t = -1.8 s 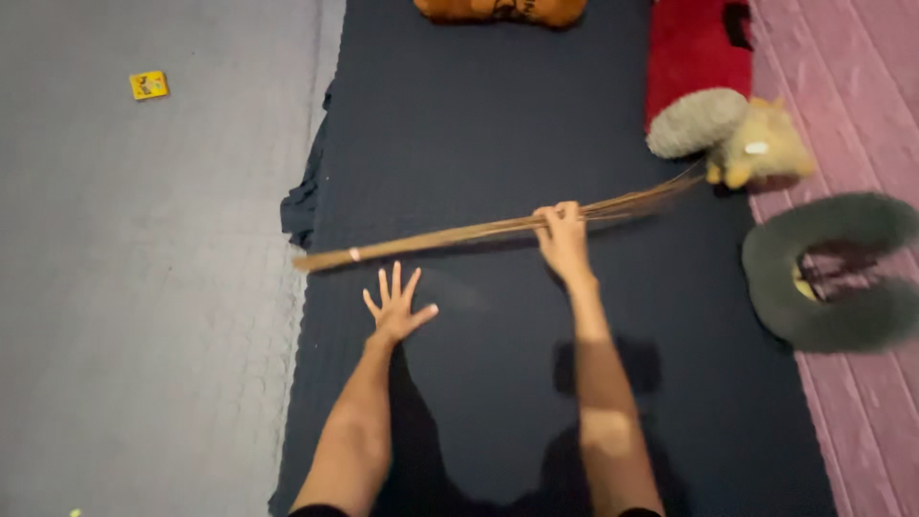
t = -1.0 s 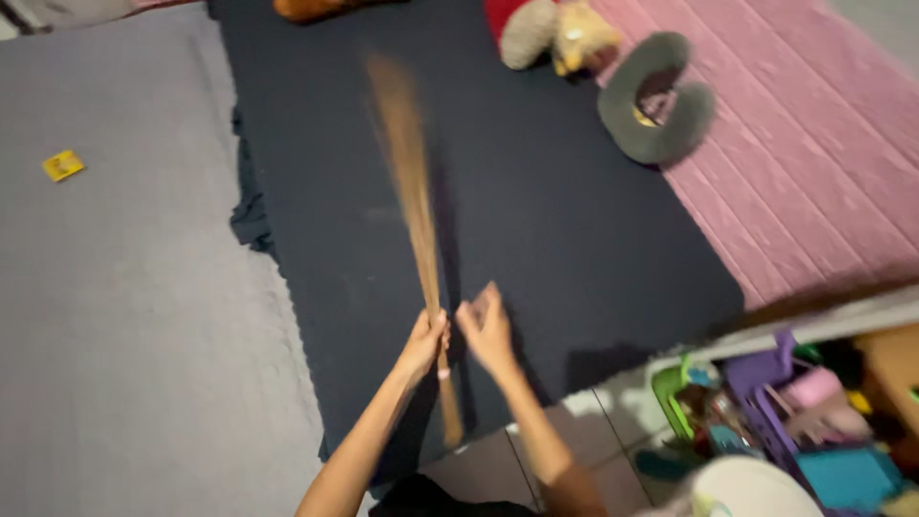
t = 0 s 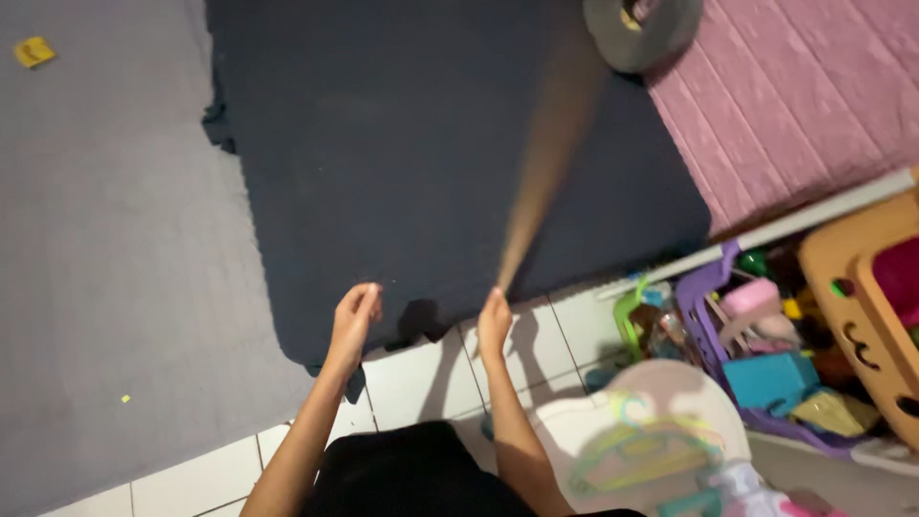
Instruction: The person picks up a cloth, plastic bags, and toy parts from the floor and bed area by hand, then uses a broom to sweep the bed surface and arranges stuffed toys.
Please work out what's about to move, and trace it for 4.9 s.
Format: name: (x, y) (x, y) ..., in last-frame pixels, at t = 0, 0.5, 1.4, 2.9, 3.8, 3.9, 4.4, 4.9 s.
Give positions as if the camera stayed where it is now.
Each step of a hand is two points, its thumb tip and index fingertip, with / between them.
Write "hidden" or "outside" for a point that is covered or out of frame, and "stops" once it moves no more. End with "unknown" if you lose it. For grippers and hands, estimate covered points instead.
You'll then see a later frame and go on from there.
brown stick broom: (534, 194) (493, 239) (435, 263) (410, 119) (338, 25) (440, 53) (278, 6) outside
left hand: (372, 289)/(382, 294) (259, 289)/(284, 301) (234, 294)/(266, 301) (164, 250)/(197, 252) (52, 208)/(82, 216) (56, 198)/(86, 206) (104, 99)/(131, 111) (93, 47)/(115, 64)
right hand: (472, 297)/(465, 308) (424, 348)/(424, 364) (401, 364)/(409, 377) (348, 237)/(353, 244) (322, 104)/(311, 118) (378, 94)/(360, 100) (289, 83)/(301, 99) (249, 75)/(257, 89)

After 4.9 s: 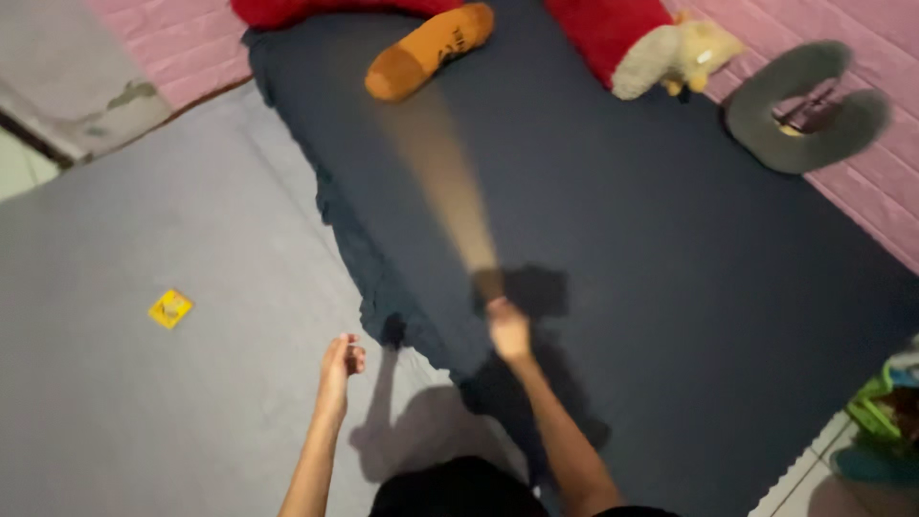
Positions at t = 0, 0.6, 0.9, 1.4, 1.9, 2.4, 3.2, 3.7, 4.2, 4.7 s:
brown stick broom: (462, 215) (614, 184) (520, 166) (491, 155) (509, 135) (512, 120) (425, 120) (387, 191) (382, 97) (402, 54)
orange Chanel bolster pillow: (428, 50) (428, 50) (428, 50) (428, 50) (435, 52) (409, 76) (295, 170) (247, 175) (217, 178) (178, 186)
left hand: (342, 336)/(357, 340) (363, 290)/(372, 297) (397, 242)/(403, 249) (389, 198)/(389, 203) (427, 93)/(396, 56) (384, 101)/(380, 92) (303, 220)/(266, 197) (268, 226)/(224, 213) (239, 227)/(187, 221) (193, 232)/(147, 223)
right hand: (491, 307)/(490, 312) (588, 242)/(570, 252) (529, 213)/(526, 227) (518, 206)/(520, 223) (486, 188)/(475, 210) (483, 182)/(470, 206) (493, 185)/(495, 187) (441, 205)/(449, 214) (429, 167)/(433, 170) (404, 121)/(405, 145)

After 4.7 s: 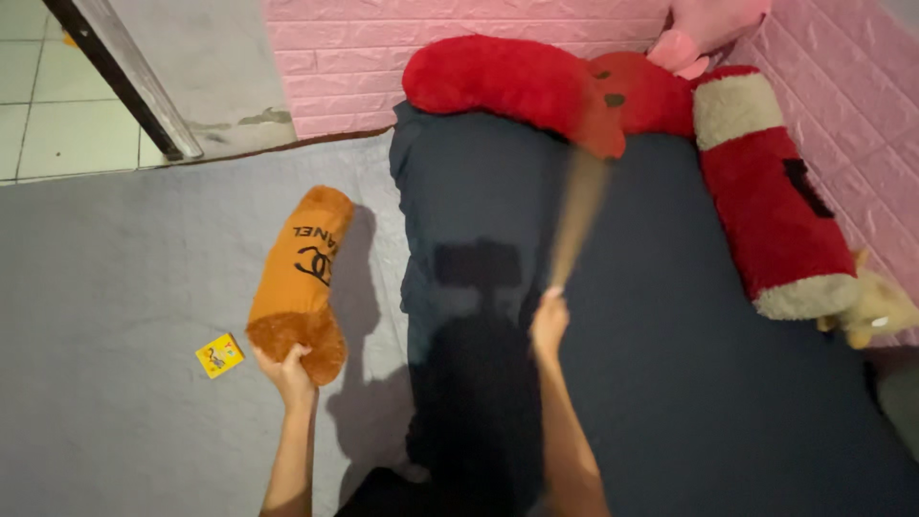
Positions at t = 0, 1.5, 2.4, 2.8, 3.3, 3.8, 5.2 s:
brown stick broom: (576, 215) (646, 277) (646, 272) (648, 269) (645, 281) (694, 282) (546, 203)
orange Chanel bolster pillow: (302, 280) (547, 192) (602, 211) stops
red foot-shaped plush pillow: (510, 83) (510, 83) (510, 83) (512, 85) (501, 75) (619, 125) (590, 116)
dark navy bed sheet: (632, 359) (632, 359) (632, 359) (632, 359) (632, 359) (632, 359) (552, 301)
left hand: (303, 346)/(259, 319) (504, 193)/(514, 161) (491, 120)/(504, 66) (477, 104)/(489, 77) (489, 66)/(495, 60) (571, 160)/(581, 149) (423, 71)/(412, 74)
right hand: (553, 284)/(539, 300) (556, 269)/(548, 275) (554, 263)/(541, 267) (545, 253)/(533, 256) (506, 224)/(493, 228) (508, 232)/(501, 236) (445, 192)/(439, 199)

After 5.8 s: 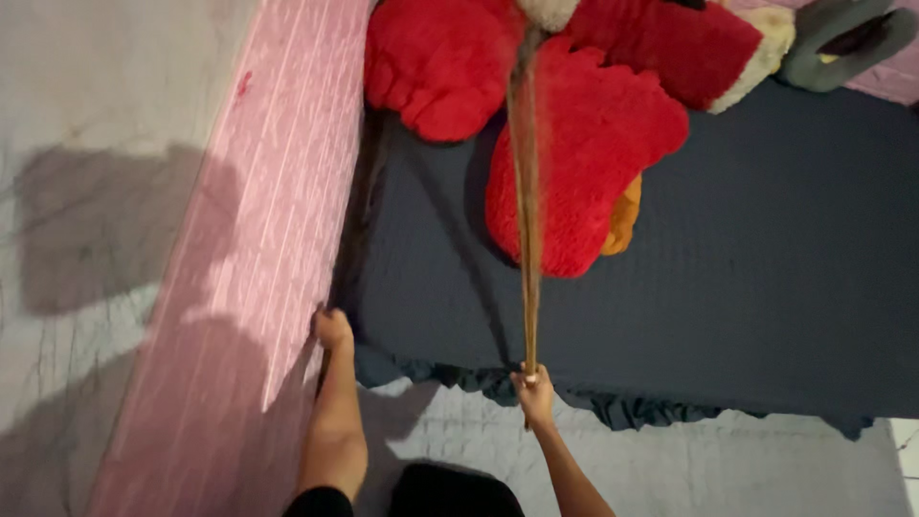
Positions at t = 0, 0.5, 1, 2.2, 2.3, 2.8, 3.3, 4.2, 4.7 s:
brown stick broom: (530, 237) (676, 234) (717, 263) (709, 229) stops
orange Chanel bolster pillow: (623, 215) (623, 215) (623, 215) (623, 215) (623, 215) (623, 215) (623, 215) (645, 109) (570, 98)
red foot-shaped plush pillow: (577, 155) (577, 155) (577, 155) (584, 148) (594, 154) (563, 148) (455, 182) (431, 171) (431, 171)
left hand: (350, 298)/(336, 306) (349, 301)/(334, 311) (347, 356)/(340, 372) (532, 190)/(491, 183) (549, 187)/(533, 174) (540, 216)/(531, 202) (419, 253)/(387, 229) (508, 220)/(492, 187) (518, 171)/(495, 154)
right hand: (512, 370)/(519, 366) (547, 322)/(538, 333) (566, 355)/(556, 373) (661, 212)/(667, 214) (640, 181)/(627, 197) (602, 189)/(590, 185) (499, 208)/(508, 182) (643, 139)/(681, 113) (555, 149)/(584, 133)

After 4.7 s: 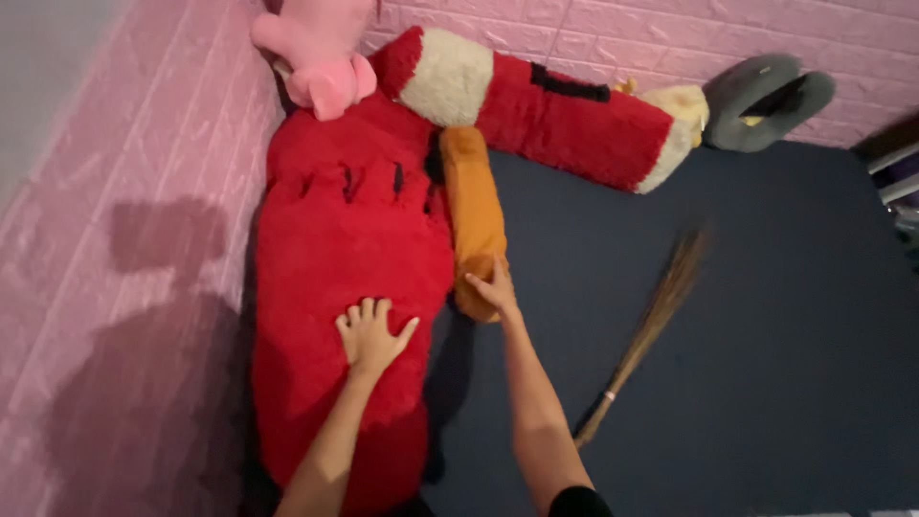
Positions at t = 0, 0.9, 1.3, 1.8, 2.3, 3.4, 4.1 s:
brown stick broom: (643, 337) (643, 337) (643, 337) (643, 337) (643, 337) (639, 377) (558, 459)
pink plush elephant: (322, 50) (333, 37) (331, 50) (531, 125) (538, 172) (526, 174) (526, 174)
left hand: (413, 319)/(385, 302) (364, 241)/(356, 235) (360, 230)/(348, 236) (366, 224)/(353, 226) (493, 293)/(467, 252) (468, 452)/(468, 406) outside
right hand: (464, 274)/(497, 249) (327, 97)/(367, 100) (364, 100)/(362, 99) (573, 183)/(573, 178) (552, 225)/(601, 185) (598, 429)/(587, 426) outside

